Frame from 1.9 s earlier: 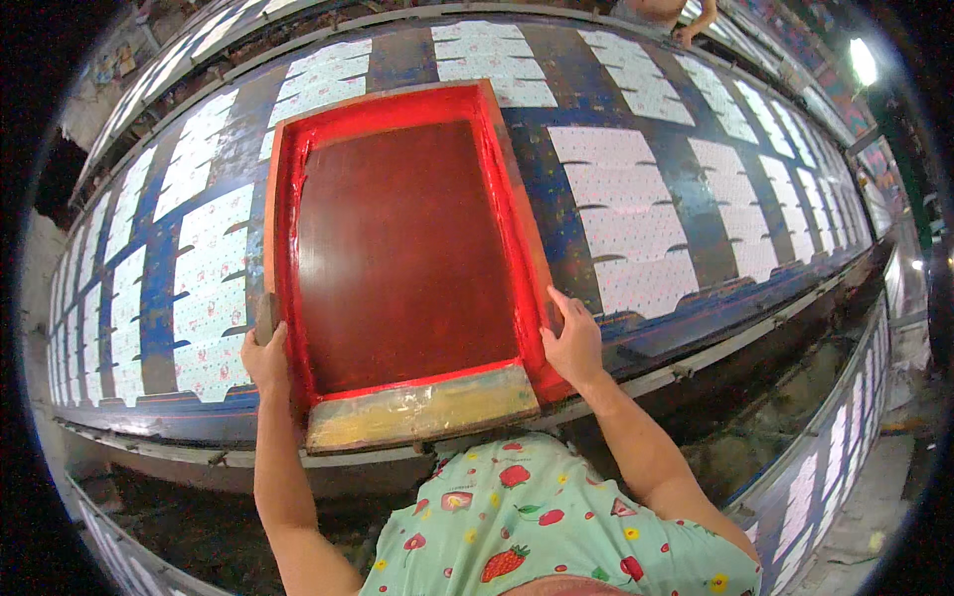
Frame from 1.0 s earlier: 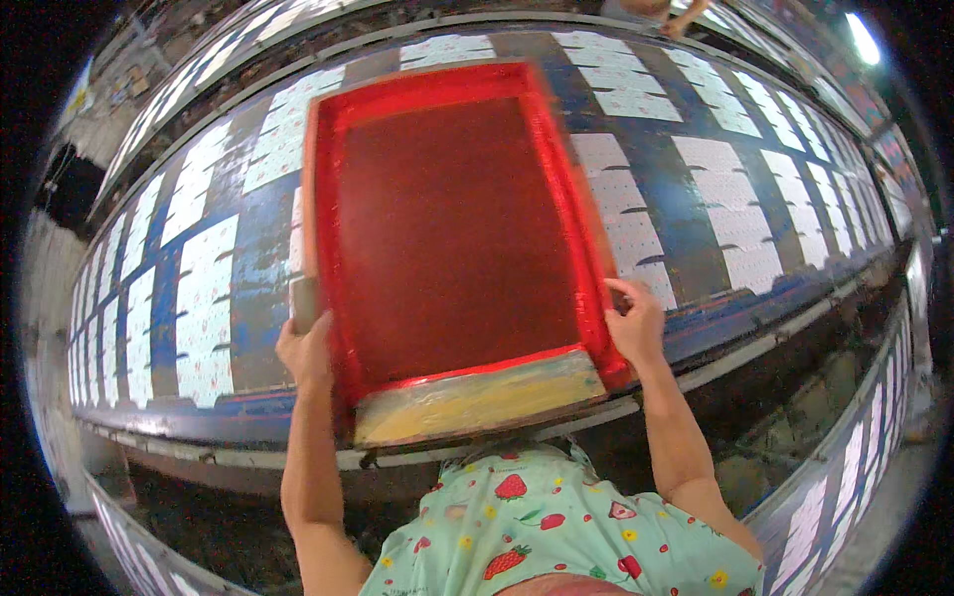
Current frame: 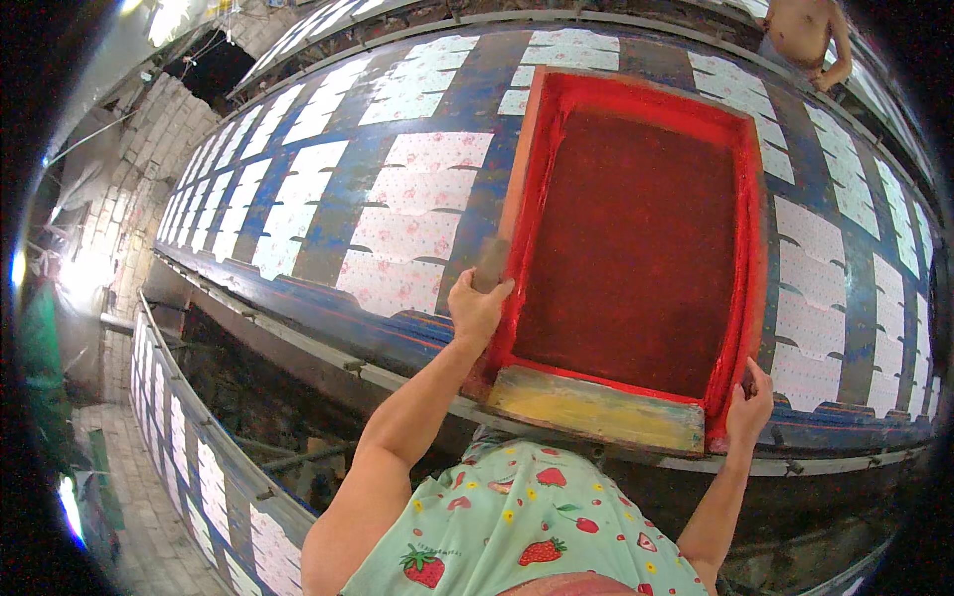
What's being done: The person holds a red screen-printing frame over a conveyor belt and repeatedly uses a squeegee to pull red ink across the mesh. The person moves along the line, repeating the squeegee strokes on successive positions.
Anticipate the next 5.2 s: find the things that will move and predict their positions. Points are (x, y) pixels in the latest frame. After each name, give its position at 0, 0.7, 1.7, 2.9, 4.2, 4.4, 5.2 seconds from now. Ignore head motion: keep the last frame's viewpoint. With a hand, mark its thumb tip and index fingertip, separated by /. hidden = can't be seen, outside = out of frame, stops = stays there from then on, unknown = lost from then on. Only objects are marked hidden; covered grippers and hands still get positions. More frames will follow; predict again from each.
red screen-printing frame: (632, 256) (620, 262) (620, 265) (623, 269) (652, 277) (647, 271) (672, 268)
yellow wooden squeegee: (596, 411) (608, 391) (641, 241) (643, 222) (599, 402) (595, 405) (626, 415)
left hand: (509, 282)/(489, 274) (524, 280)/(500, 260) (493, 278)/(485, 261) (490, 273)/(482, 266) (493, 269)/(476, 262) (489, 270)/(474, 263) (498, 270)/(487, 262)
right hand: (734, 389)/(748, 362) (623, 402)/(609, 380) (652, 244)/(635, 223) (657, 226)/(643, 213) (728, 409)/(739, 394) (722, 394)/(741, 371) (753, 384)/(771, 353)

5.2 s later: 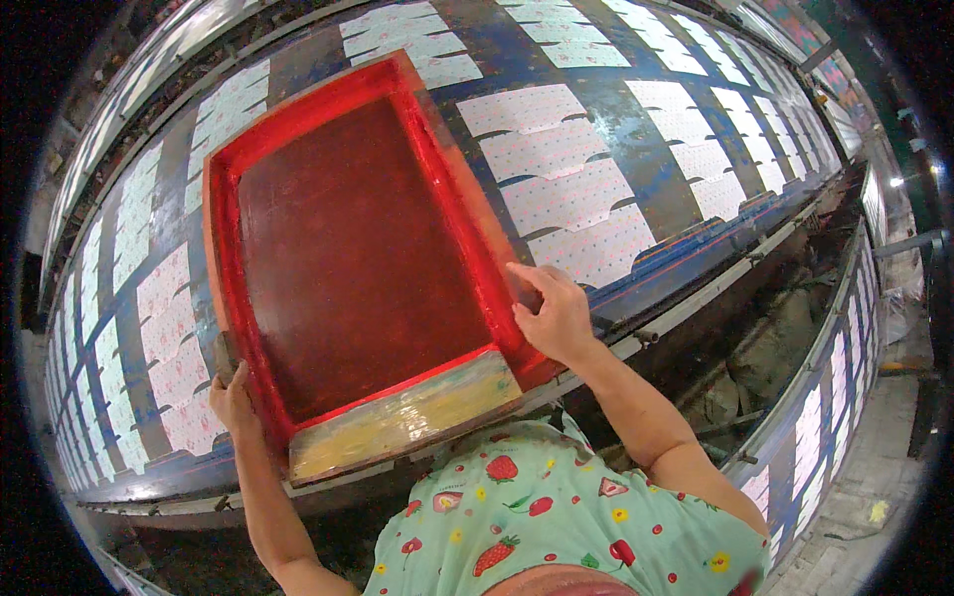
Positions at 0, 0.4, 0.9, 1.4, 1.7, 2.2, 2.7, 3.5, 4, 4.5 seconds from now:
red screen-printing frame: (358, 261) (477, 207) (565, 183) (573, 188) (559, 189) (566, 197) (564, 188) (546, 181) (551, 189) (562, 193)
yellow wooden squeegee: (405, 417) (532, 358) (621, 320) (621, 314) (622, 313) (627, 304) (595, 241) (497, 70) (521, 107) (604, 254)
left hand: (242, 362)/(234, 360) (341, 311)/(327, 311) (456, 280)/(434, 282) (460, 277)/(438, 279) (473, 266)/(442, 272) (469, 253)/(439, 251) (461, 263)/(438, 256) (457, 284)/(440, 278) (451, 279)/(433, 277) (449, 256)/(428, 256)
right hand: (519, 304)/(513, 265) (622, 255)/(621, 220) (681, 238)/(680, 211) (683, 254)/(684, 227) (658, 314)/(640, 303) (648, 303)/(626, 293) (615, 241)/(592, 228) (508, 64)/(488, 59) (535, 106)/(516, 102) (613, 253)/(596, 251)

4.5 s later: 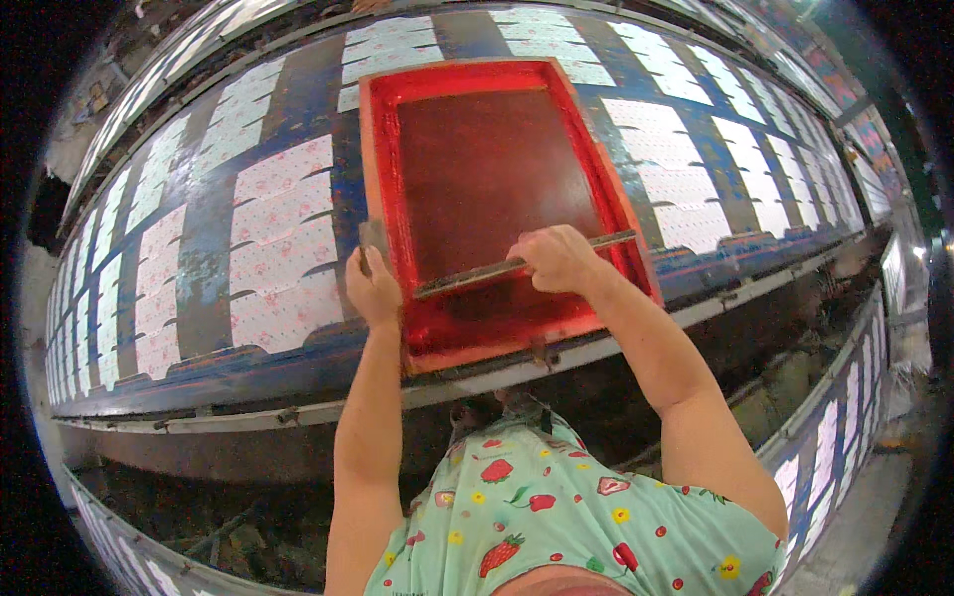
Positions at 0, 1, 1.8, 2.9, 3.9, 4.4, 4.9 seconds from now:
red screen-printing frame: (495, 201) (510, 195) (510, 190) (671, 177) (671, 180) (681, 190) (670, 182)
yellow wooden squeegee: (525, 265) (524, 327) (538, 335) (708, 289) (712, 270) (714, 278) (679, 184)
left hand: (370, 247)/(359, 246) (372, 259)/(354, 264) (374, 265)/(361, 268) (598, 226)/(587, 223) (614, 213)/(589, 214) (612, 204)/(584, 201) (604, 215)/(581, 210)
right hand: (533, 265)/(518, 262) (634, 267)/(636, 253) (639, 251)/(639, 226) (744, 241)/(744, 220) (727, 275)/(714, 264) (727, 281)/(714, 268) (688, 186)/(676, 174)

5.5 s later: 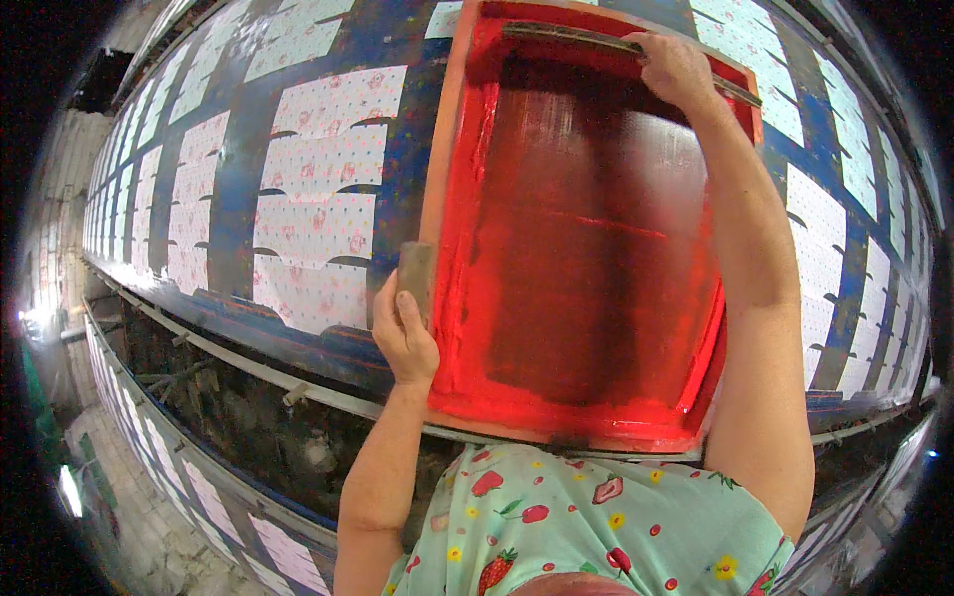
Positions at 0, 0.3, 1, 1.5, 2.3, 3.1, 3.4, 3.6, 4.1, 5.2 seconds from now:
red screen-printing frame: (593, 231) (590, 233) (594, 258) (600, 243) (609, 236) (657, 250) (726, 261) (769, 276) (806, 296) (808, 312)
yellow wooden squeegee: (629, 52) (633, 57) (592, 346) (568, 418) (552, 387) (589, 415) (669, 414) (712, 417) (755, 422) (772, 408)
left hand: (404, 290)/(397, 270) (404, 288)/(396, 269) (415, 264)/(407, 244) (445, 253)/(409, 233) (413, 247)/(393, 247) (428, 257)/(418, 250) (532, 266)/(515, 255) (613, 290)/(601, 279) (696, 319)/(685, 314) (729, 315)/(699, 288)
right hand: (649, 59)/(626, 38) (644, 70)/(631, 52) (603, 358)/(596, 341) (540, 442)/(560, 413) (687, 382)/(717, 357) (741, 390)/(750, 373) (785, 383)/(793, 367) (800, 386)/(807, 371) (815, 392)/(823, 381) (779, 418)/(775, 403)

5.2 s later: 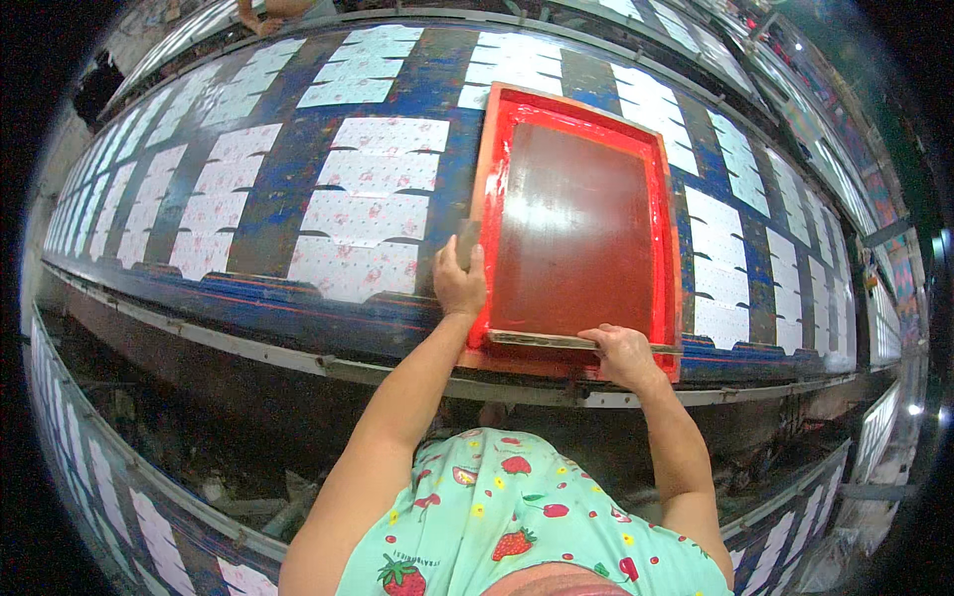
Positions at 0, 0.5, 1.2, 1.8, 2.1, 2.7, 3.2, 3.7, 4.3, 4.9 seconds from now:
red screen-printing frame: (578, 235) (573, 230) (569, 235) (567, 240) (568, 240) (577, 247) (563, 238) (581, 242) (588, 237) (684, 255)
yellow wooden squeegee: (581, 344) (580, 343) (584, 155) (586, 146) (586, 212) (576, 353) (592, 363) (554, 362) (567, 368) (676, 370)
left hand: (477, 246)/(452, 236) (467, 250)/(455, 239) (436, 268)/(434, 257) (434, 268)/(431, 258) (438, 260)/(434, 250) (467, 245)/(441, 234) (451, 247)/(425, 241) (443, 251)/(425, 250) (447, 256)/(433, 256) (583, 270)/(569, 268)
right hand: (597, 354)/(583, 338) (597, 353)/(583, 329) (591, 156)/(584, 151) (598, 149)/(588, 145) (599, 215)/(589, 210) (580, 367)/(575, 346) (619, 399)/(621, 381) (656, 340)/(669, 318) (673, 327)/(679, 307) (736, 335)/(739, 321)

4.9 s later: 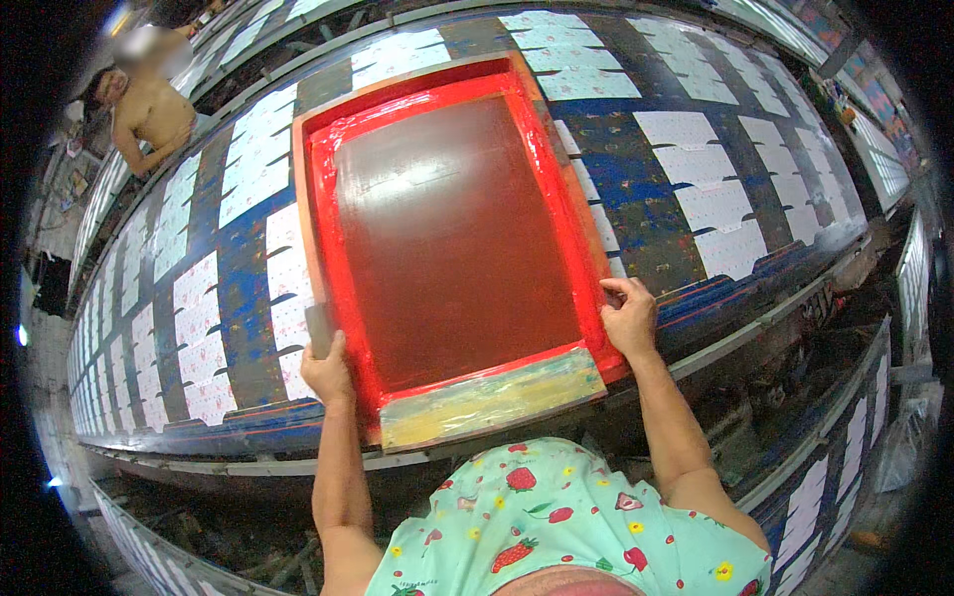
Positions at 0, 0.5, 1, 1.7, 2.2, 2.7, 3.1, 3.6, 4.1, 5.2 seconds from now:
red screen-printing frame: (455, 246) (534, 231) (539, 238) (528, 247) (533, 249) (535, 234) (530, 226) (530, 233) (538, 243) (557, 236)
yellow wooden squeegee: (492, 399) (574, 380) (579, 375) (582, 359) (575, 346) (524, 179) (501, 112) (510, 134) (564, 276) (576, 369)
left hand: (337, 332)/(329, 334) (419, 317)/(408, 323) (431, 314)/(414, 320) (427, 302)/(412, 297) (419, 310)/(411, 300) (410, 327)/(405, 319) (412, 332)/(404, 328) (411, 329)/(402, 328) (416, 309)/(398, 305) (411, 304)/(390, 311)
right hand: (607, 304)/(604, 282) (671, 291)/(670, 271) (659, 315)/(660, 290) (606, 356)/(582, 348) (596, 348)/(569, 333) (533, 180)/(515, 173) (508, 111)/(488, 106) (516, 135)/(505, 133) (575, 275)/(554, 270) (684, 323)/(680, 311)

